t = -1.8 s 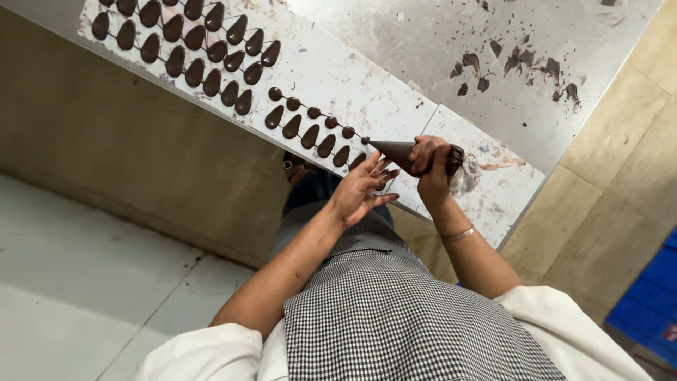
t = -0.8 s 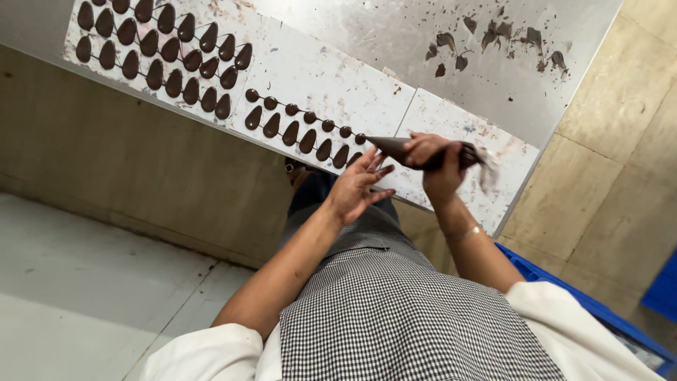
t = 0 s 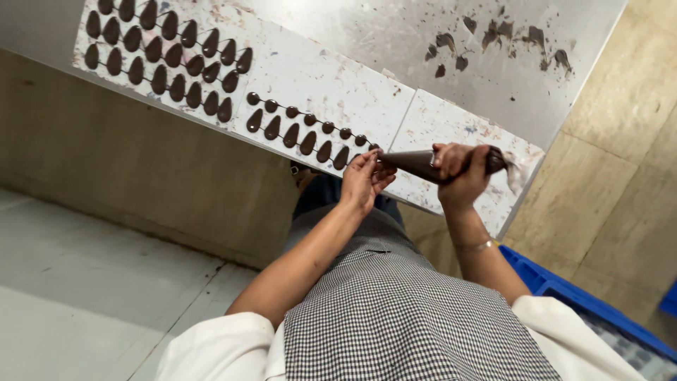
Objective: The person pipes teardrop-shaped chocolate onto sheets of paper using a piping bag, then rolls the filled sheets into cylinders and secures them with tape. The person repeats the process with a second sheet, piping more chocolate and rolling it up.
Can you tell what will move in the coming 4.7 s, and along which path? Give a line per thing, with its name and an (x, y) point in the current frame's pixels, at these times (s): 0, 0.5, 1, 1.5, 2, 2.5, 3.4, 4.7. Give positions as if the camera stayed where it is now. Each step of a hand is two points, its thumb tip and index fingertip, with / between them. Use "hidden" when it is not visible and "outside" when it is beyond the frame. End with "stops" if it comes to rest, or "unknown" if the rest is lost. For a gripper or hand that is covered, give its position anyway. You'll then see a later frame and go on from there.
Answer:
chocolate-filled piping bag: (439, 165) (292, 200) (248, 229) (246, 232) (241, 235) (233, 239) (224, 242) (226, 241)
left hand: (372, 156)/(378, 151) (303, 172)/(310, 167) (240, 205)/(246, 198) (240, 207)/(248, 199) (234, 211)/(239, 203) (227, 211)/(231, 207) stops
right hand: (488, 149)/(457, 175) (299, 216)/(274, 167) (287, 128)/(275, 93) (298, 127)/(288, 93) (317, 139)/(306, 108) (333, 142)/(321, 110) (358, 159)/(347, 129) (364, 173)/(357, 141)

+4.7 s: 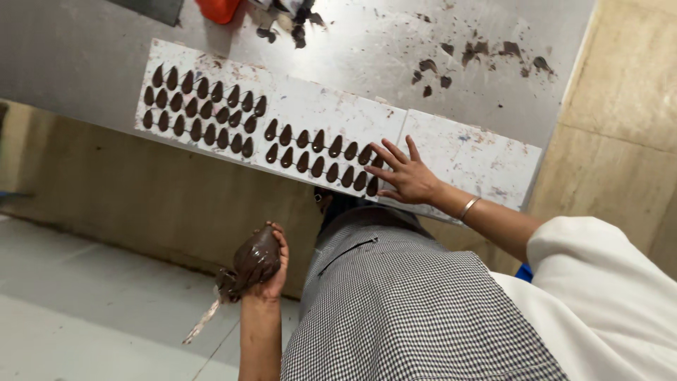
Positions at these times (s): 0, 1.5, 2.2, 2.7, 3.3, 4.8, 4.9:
chocolate-filled piping bag: (255, 261) (263, 245) (337, 161) (361, 116) (342, 103) (368, 121) (366, 120)
left hand: (251, 236)/(259, 229) (258, 231)/(258, 219) (304, 175)/(308, 172) (296, 146)/(300, 143) (329, 138)/(326, 121) (350, 149)/(350, 131) (349, 149)/(349, 130)
right hand: (375, 190)/(366, 162) (339, 123)/(336, 97) (360, 101)/(333, 118) (395, 79)/(372, 100) (361, 69)/(348, 100) (388, 90)/(380, 119) (387, 89)/(379, 118)

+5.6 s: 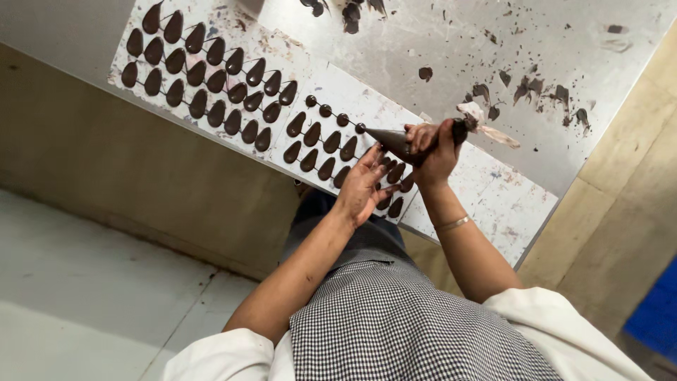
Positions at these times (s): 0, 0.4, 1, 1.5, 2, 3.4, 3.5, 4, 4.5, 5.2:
chocolate-filled piping bag: (416, 144) (427, 154) (441, 162) (450, 170) (455, 173) (290, 240) (264, 256) (250, 279) (243, 280) (238, 281)
left hand: (383, 164)/(385, 141) (394, 174)/(395, 150) (404, 181)/(403, 157) (409, 184)/(409, 160) (413, 186)/(412, 162) (281, 211)/(297, 198) (261, 229)/(277, 215) (245, 246)/(257, 233) (238, 247)/(248, 235) (233, 249)/(247, 233)
right hand: (454, 120)/(430, 145) (467, 133)/(442, 158) (483, 143)/(457, 168) (495, 153)/(466, 175) (498, 162)/(466, 179) (328, 161)/(317, 119) (331, 126)/(330, 90) (319, 125)/(312, 91) (336, 128)/(331, 92) (364, 150)/(354, 119)

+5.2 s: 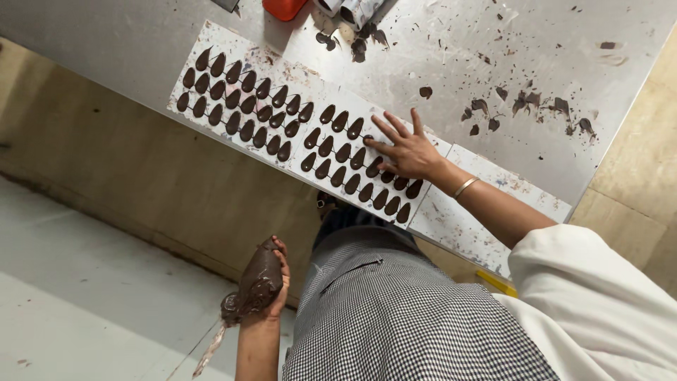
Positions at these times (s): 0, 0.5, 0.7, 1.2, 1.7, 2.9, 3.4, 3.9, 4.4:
chocolate-filled piping bag: (258, 284) (258, 284) (259, 284) (263, 285) (264, 287) (134, 190) outside outside outside
left hand: (256, 253)/(269, 240) (252, 255)/(269, 238) (252, 255)/(268, 239) (255, 255)/(271, 239) (256, 257)/(272, 240) (136, 180)/(145, 166) outside outside outside
right hand: (376, 165)/(368, 138) (389, 163)/(385, 134) (395, 177)/(388, 149) (406, 180)/(402, 153) (419, 180)/(416, 150) (325, 141)/(326, 124) (237, 93)/(224, 72) (290, 206)/(296, 192) (273, 168)/(269, 146)

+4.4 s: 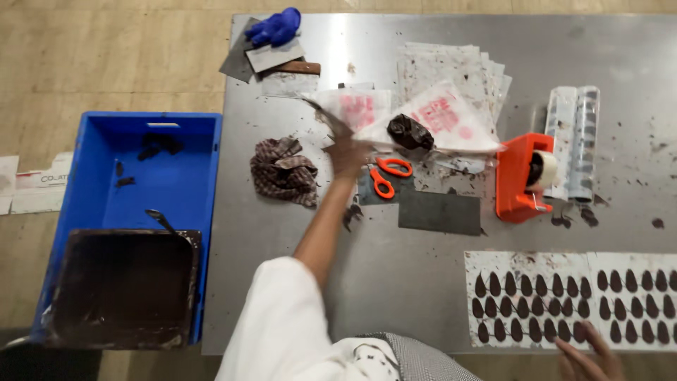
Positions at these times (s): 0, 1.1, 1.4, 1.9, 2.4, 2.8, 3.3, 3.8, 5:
paper sheet with chocolate teardrops: (529, 302) (529, 302) (529, 302) (529, 302) (529, 302) (529, 302) (529, 302) (529, 302) (512, 288)
stained checkered cloth: (284, 171) (384, 239) (378, 217) (334, 202) (251, 184) (245, 190) stops
left hand: (372, 145)/(355, 119) (374, 235)/(380, 223) (352, 208)/(386, 200) (293, 176)/(293, 179) (230, 172)/(245, 171) (399, 243)/(410, 231) (419, 246)/(422, 236) (415, 301)/(423, 305) (485, 329)/(492, 320)
right hand: (560, 348)/(552, 330) (398, 209)/(382, 210) (390, 209)/(382, 194) (334, 224)/(331, 218) (283, 255)/(275, 242) (521, 330)/(509, 309) outside (619, 369)/(614, 346) (513, 322)/(504, 310)

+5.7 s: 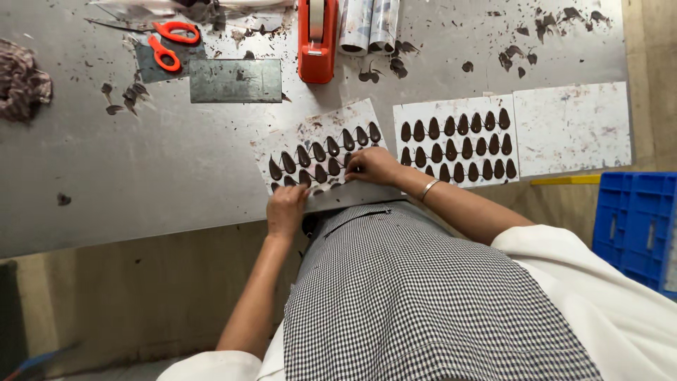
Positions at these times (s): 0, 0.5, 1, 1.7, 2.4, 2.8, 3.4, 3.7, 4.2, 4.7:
paper sheet with chocolate teardrops: (322, 150) (324, 159) (323, 157) (317, 159) (305, 162) (309, 167) (309, 168) (309, 168) (310, 166) (303, 162)
strip of clear tape: hidden hidden hidden hidden hidden hidden (322, 65) (294, 127) (352, 145) (341, 142)
left hand: (310, 192)/(306, 189) (334, 184)/(342, 167) (336, 182)/(344, 165) (320, 176)/(326, 158) (307, 185)/(313, 168) (314, 185)/(318, 173) (320, 188)/(324, 173) (318, 186)/(323, 173) (315, 185)/(319, 172) (307, 178)/(310, 167)
right hand: (348, 179)/(350, 175) (334, 121)/(321, 113) (319, 129)/(320, 126) (370, 139)/(374, 127) (361, 124)/(358, 123) (364, 115)/(367, 110) (314, 59)/(307, 69) (274, 106)/(278, 114) (353, 144)/(358, 149) (345, 146)/(366, 142)

